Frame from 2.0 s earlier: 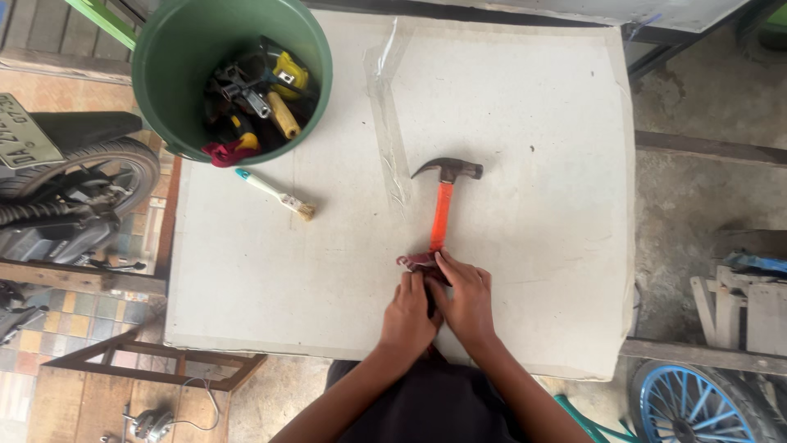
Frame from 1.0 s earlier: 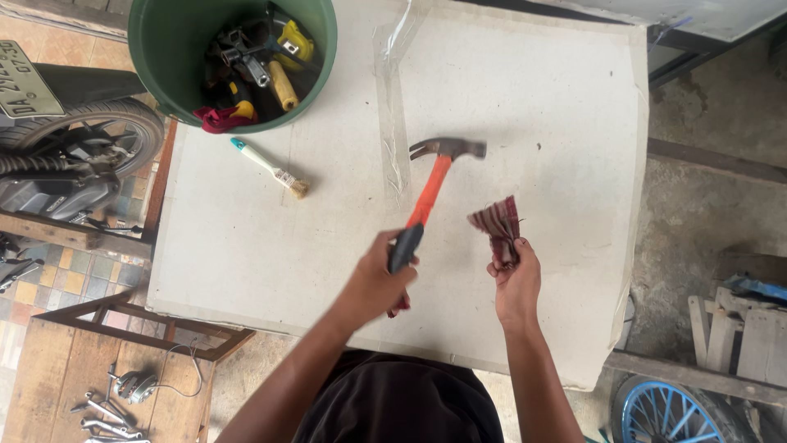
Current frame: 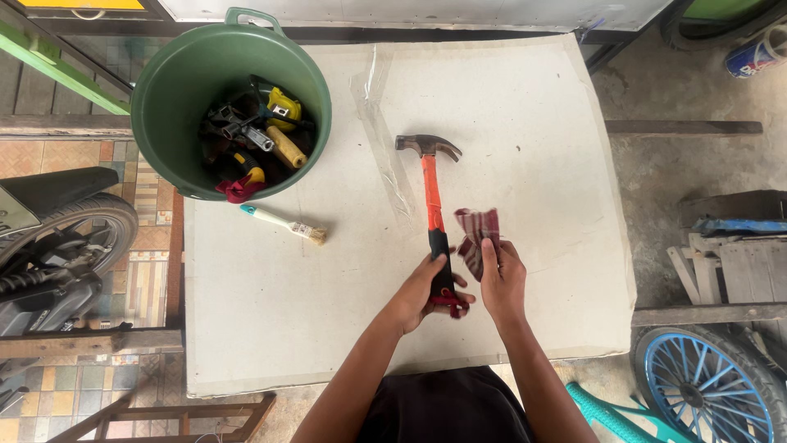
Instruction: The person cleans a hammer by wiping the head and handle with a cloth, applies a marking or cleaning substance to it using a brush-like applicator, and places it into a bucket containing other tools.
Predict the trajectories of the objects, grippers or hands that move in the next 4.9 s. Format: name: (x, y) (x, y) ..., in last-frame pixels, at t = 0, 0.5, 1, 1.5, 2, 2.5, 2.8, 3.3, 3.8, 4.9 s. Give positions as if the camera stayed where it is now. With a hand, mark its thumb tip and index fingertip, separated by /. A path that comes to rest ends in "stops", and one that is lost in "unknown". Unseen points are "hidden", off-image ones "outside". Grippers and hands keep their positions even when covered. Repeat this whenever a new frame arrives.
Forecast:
claw hammer with orange and black handle: (435, 219) (429, 225) (434, 220) (432, 210) (431, 213) (430, 216) (426, 205) (430, 210) (430, 225) (429, 218)
maroon striped cloth: (478, 236) (427, 267) (441, 238) (442, 227) (440, 251) (441, 271) (434, 212) (439, 228) (437, 255) (438, 214)
left hand: (439, 256)/(452, 250) (408, 303)/(407, 273) (425, 276)/(428, 242) (433, 262)/(427, 232) (447, 289)/(425, 258) (450, 310)/(424, 279) (445, 244)/(418, 219) (448, 264)/(423, 235) (440, 299)/(425, 268) (437, 241)/(424, 214)
right hand: (486, 240)/(480, 250) (421, 304)/(429, 270) (427, 280)/(438, 244) (430, 263)/(436, 230) (436, 296)/(433, 258) (445, 319)/(437, 283) (431, 258)/(430, 222) (432, 278)/(432, 239) (432, 297)/(432, 259) (421, 251)/(433, 217)

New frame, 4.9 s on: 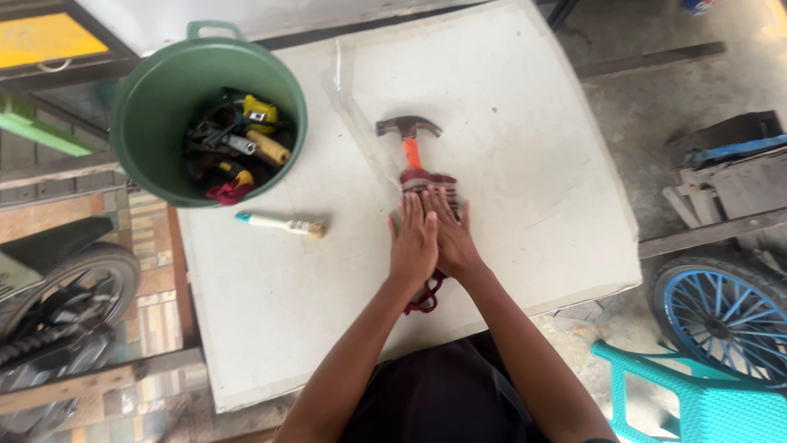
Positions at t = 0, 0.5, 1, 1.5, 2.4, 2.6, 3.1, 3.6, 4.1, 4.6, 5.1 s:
claw hammer with orange and black handle: (422, 197) (420, 209) (449, 225) (450, 228) (454, 234) (454, 234) (452, 220) (456, 222) (452, 220) (450, 219) (467, 224)
maroon striped cloth: (429, 191) (408, 150) (445, 216) (438, 190) (421, 175) (436, 213) (444, 216) (435, 173) (433, 169) (435, 171) (410, 203)
left hand: (435, 215)/(416, 194) (421, 175)/(402, 161) (463, 250)/(444, 231) (451, 226)/(428, 206) (454, 204)/(427, 189) (471, 258)/(445, 235) (476, 255)/(451, 237) (456, 200)/(430, 180) (444, 197)/(422, 176) (444, 187)/(417, 164) (399, 211)/(407, 197)
right hand: (422, 230)/(426, 195) (416, 187)/(405, 154) (462, 256)/(447, 224) (444, 236)/(434, 200) (432, 195)/(419, 160) (453, 236)/(440, 201) (453, 236)/(450, 198) (450, 209)/(439, 180) (440, 204)/(431, 172) (468, 269)/(466, 227) (481, 269)/(480, 249)

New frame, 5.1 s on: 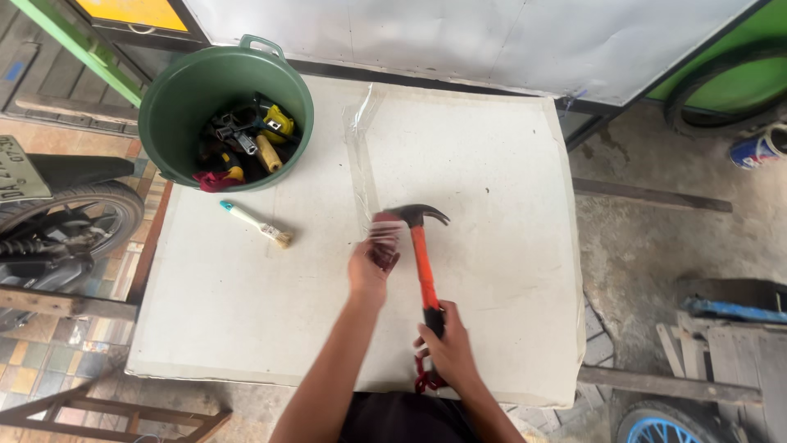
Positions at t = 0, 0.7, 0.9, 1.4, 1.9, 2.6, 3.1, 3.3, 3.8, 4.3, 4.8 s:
claw hammer with orange and black handle: (425, 281) (387, 320) (379, 330) (387, 325) (381, 325) (425, 293) (442, 290) (449, 299) (445, 295) (405, 307) (361, 314)
maroon striped cloth: (385, 241) (348, 244) (344, 251) (337, 247) (351, 231) (374, 215) (394, 234) (377, 218) (387, 222) (371, 242) (350, 242)
left hand: (373, 245)/(385, 236) (345, 234)/(373, 223) (337, 238)/(366, 229) (348, 225)/(344, 234) (333, 212)/(370, 205) (355, 190)/(391, 181) (362, 202)/(396, 192) (346, 192)/(381, 173) (357, 188)/(397, 172) (355, 203)/(398, 201) (337, 200)/(383, 208)
right hand: (421, 327)/(429, 308) (385, 373)/(404, 347) (372, 380)/(394, 342) (367, 370)/(396, 341) (368, 381)/(395, 341) (423, 343)/(440, 305) (448, 333)/(459, 297) (453, 347)/(465, 309) (449, 359)/(433, 334) (398, 364)/(388, 348) (354, 372)/(348, 359)

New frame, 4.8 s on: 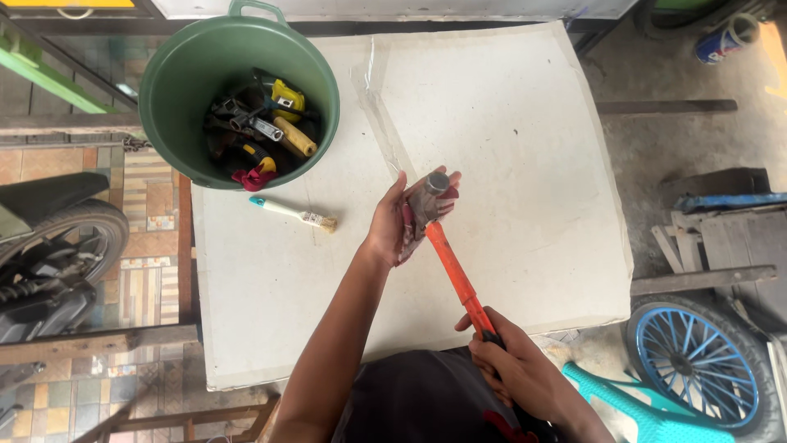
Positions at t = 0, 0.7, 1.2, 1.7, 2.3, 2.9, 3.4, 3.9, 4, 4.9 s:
claw hammer with orange and black handle: (461, 284) (430, 300) (428, 304) (462, 294) (518, 273) (541, 249) (564, 249) (566, 243) (567, 237) (558, 247)
maroon striped cloth: (422, 215) (393, 236) (382, 246) (411, 232) (462, 234) (480, 261) (443, 283) (460, 265) (472, 253) (504, 198)
left hand: (401, 175)/(446, 174) (372, 192)/(419, 191) (364, 199)/(411, 202) (393, 182)/(439, 176) (427, 208)/(449, 221) (445, 222)/(449, 222) (458, 273)/(408, 264) (464, 256)/(455, 252) (468, 240)/(464, 236) (492, 186)/(522, 167)
right hand: (476, 342)/(459, 330) (441, 355)/(423, 343) (444, 360)/(424, 348) (473, 347)/(452, 339) (522, 311)/(504, 304) (548, 286)/(529, 281) (566, 284)/(550, 278) (567, 277)/(550, 268) (570, 271)/(548, 256) (575, 283)/(546, 264)

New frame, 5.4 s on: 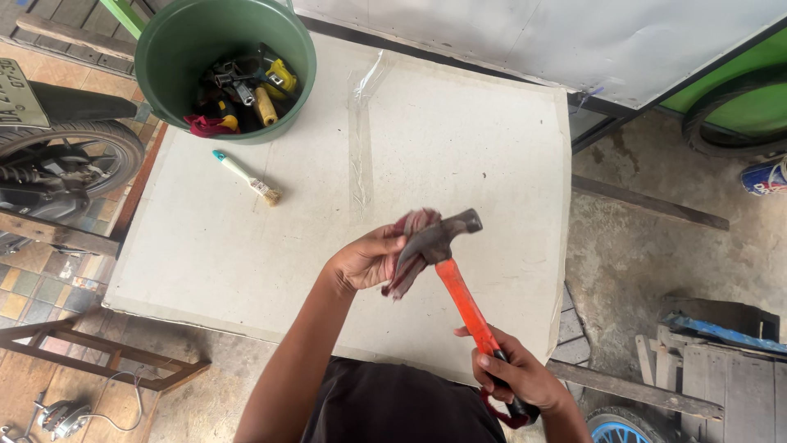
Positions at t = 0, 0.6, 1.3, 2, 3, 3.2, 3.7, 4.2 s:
claw hammer with orange and black handle: (470, 311) (496, 287) (499, 276) (457, 257) (344, 196) (330, 146) (291, 107) (262, 112)
maroon striped cloth: (409, 252) (426, 287) (426, 312) (381, 284) (226, 235) (250, 252) (294, 240) (362, 250)
left hand: (402, 238)/(431, 221) (420, 271)/(447, 252) (419, 274)/(449, 281) (364, 245)/(395, 235) (243, 183)/(259, 213) (257, 222)/(262, 248) (283, 246)/(275, 219) (346, 249)/(357, 237)
right hand: (479, 354)/(458, 332) (500, 294)/(503, 280) (496, 286)/(501, 274) (451, 264)/(457, 252) (324, 203)/(339, 196) (302, 146)/(326, 137) (287, 117)/(289, 88) (367, 256)/(392, 241)

